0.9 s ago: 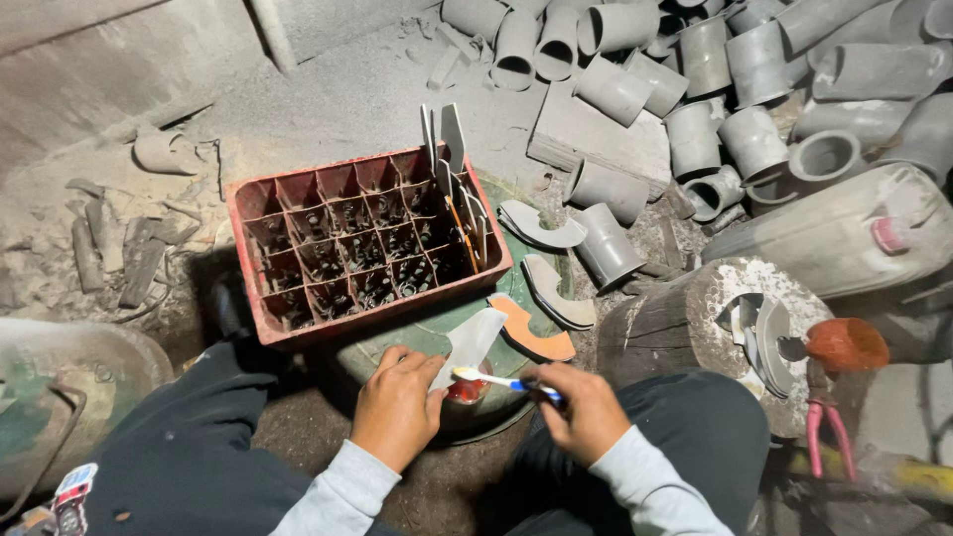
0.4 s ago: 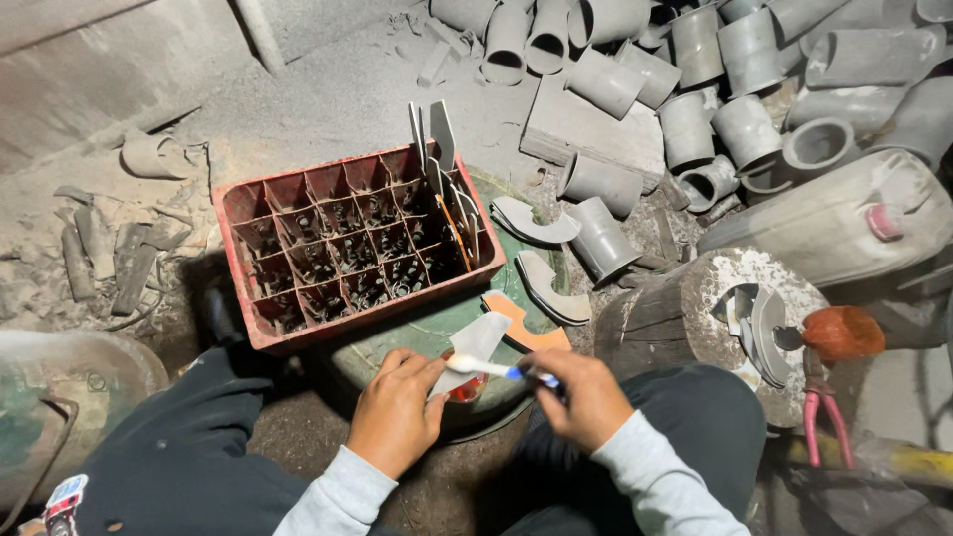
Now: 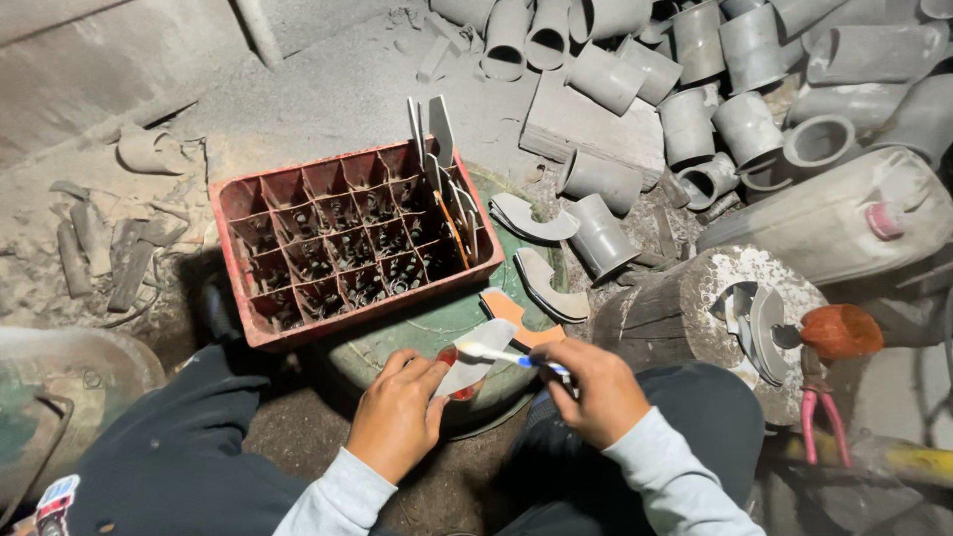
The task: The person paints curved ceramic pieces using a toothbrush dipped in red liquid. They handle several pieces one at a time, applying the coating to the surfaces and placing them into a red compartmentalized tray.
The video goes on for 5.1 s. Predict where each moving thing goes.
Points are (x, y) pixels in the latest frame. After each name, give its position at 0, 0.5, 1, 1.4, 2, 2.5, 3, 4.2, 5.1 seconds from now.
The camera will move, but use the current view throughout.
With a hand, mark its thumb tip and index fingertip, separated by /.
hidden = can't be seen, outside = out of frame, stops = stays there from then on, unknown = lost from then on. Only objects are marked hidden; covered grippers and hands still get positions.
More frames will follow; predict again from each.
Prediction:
blue and white toothbrush: (515, 359) (539, 357) (550, 333) (548, 333) (574, 237) (558, 233) (549, 235) (608, 235) (497, 368)
grey curved flat piece: (475, 354) (473, 353) (485, 361) (479, 360) (397, 139) (392, 128) (391, 138) stops
orange curved flat piece: (517, 323) (517, 323) (517, 323) (517, 323) (517, 323) (517, 323) (517, 323) (551, 338) (408, 339)
left hand: (441, 400)/(444, 366) (441, 400)/(445, 370) (445, 406)/(452, 372) (440, 404)/(445, 370) (406, 204)/(392, 174) (406, 173)/(393, 152) (402, 176)/(365, 138) (529, 332)/(535, 327) (401, 361)/(408, 338)
right hand: (562, 367)/(550, 341) (571, 372)/(558, 351) (571, 353)/(562, 331) (574, 358)/(562, 334) (592, 255)/(594, 241) (581, 249)/(580, 234) (570, 251)/(567, 237) (623, 252)/(623, 240) (517, 383)/(516, 367)

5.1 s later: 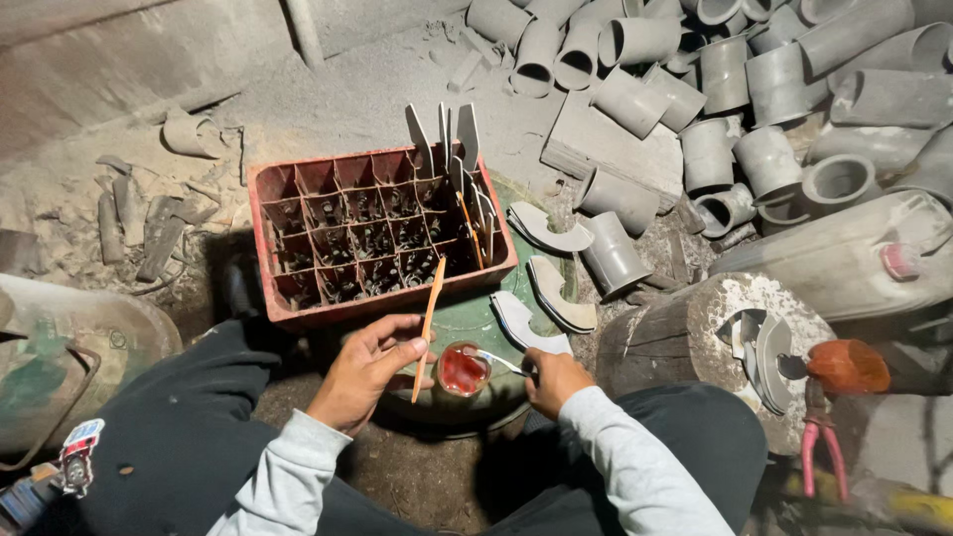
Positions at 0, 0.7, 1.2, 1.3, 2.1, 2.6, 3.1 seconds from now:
blue and white toothbrush: (509, 366) (544, 365) (509, 344) (543, 320) (565, 332) (565, 326) (563, 314)
orange curved flat piece: (429, 325) (445, 339) (466, 350) (469, 348) (464, 345) (460, 338) (470, 345)
left hand: (420, 345)/(428, 325) (424, 344)/(454, 344) (439, 351)/(478, 357) (443, 350)/(482, 360) (437, 350)/(478, 360) (435, 349)/(475, 357) (438, 357)/(481, 362)
right hand: (528, 382)/(528, 366) (567, 386)/(559, 371) (550, 353)/(540, 333) (553, 345)/(545, 327) (583, 340)/(575, 325) (582, 344)/(576, 326) (588, 339)/(584, 318)

